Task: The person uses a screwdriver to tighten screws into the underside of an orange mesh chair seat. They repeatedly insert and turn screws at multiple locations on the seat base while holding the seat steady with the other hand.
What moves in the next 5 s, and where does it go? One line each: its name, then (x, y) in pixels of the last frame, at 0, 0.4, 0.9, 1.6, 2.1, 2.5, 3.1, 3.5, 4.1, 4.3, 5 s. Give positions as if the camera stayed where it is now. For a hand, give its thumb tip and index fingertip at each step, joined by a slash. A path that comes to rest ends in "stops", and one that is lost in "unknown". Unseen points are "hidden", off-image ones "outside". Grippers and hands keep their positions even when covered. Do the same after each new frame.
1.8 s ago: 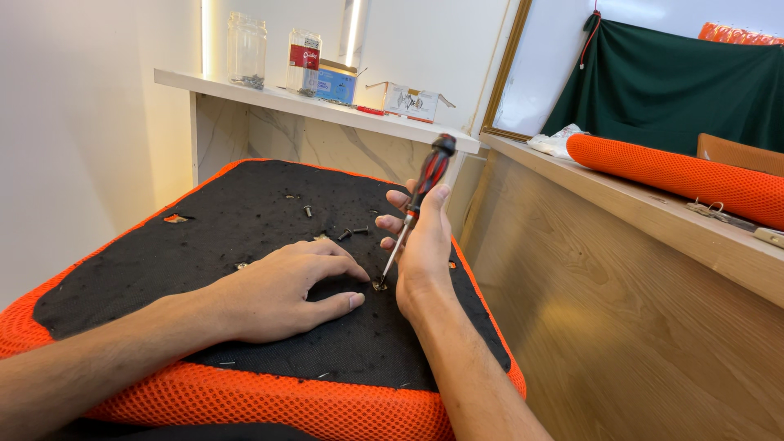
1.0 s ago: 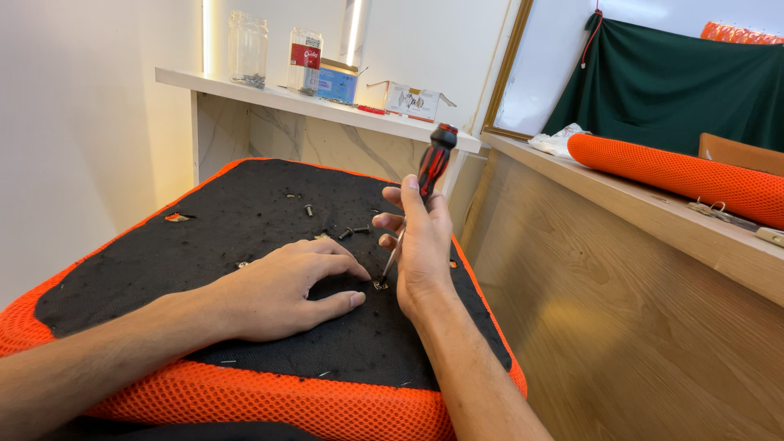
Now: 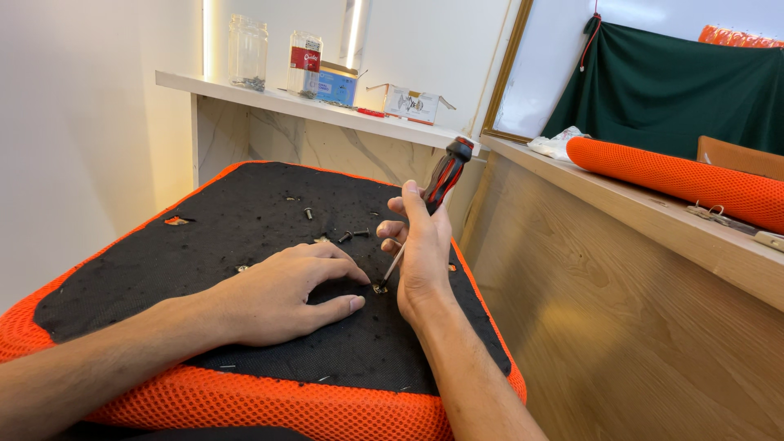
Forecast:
red and black screwdriver: (432, 200) (424, 195) (420, 194) (424, 197) (417, 193) (415, 191) (406, 188) (407, 188) (429, 196) (417, 193) (407, 190)
right hand: (417, 187)/(410, 193) (423, 179)/(408, 191) (427, 181)/(413, 187) (432, 183)/(410, 178) (434, 180)/(400, 179) (427, 181)/(401, 182) (403, 180)/(396, 181) (410, 177)/(390, 179) (418, 180)/(409, 184) (435, 179)/(402, 174) (427, 182)/(398, 188)

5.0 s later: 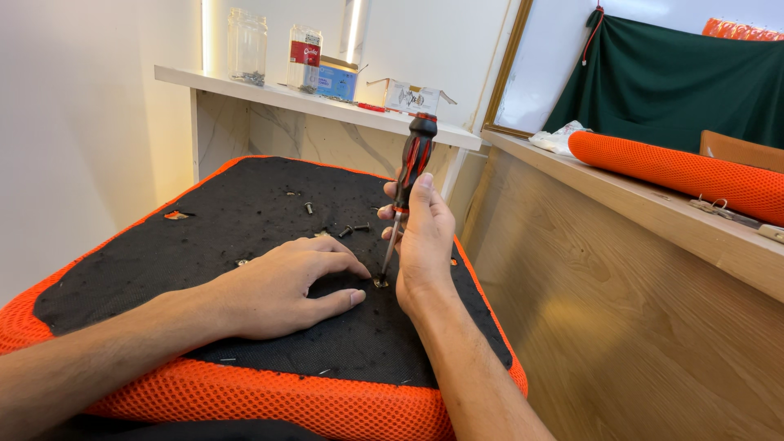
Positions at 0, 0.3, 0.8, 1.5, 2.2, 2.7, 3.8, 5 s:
red and black screwdriver: (408, 184) (423, 189) (428, 190) (416, 191) (422, 189) (426, 191) (433, 193) (424, 191)
right hand: (428, 176)/(398, 182) (421, 174)/(414, 181) (415, 177)/(404, 183) (428, 181)/(400, 181) (444, 181)/(410, 172) (429, 173)/(417, 183) (412, 180)/(411, 182) (439, 178)/(405, 173)

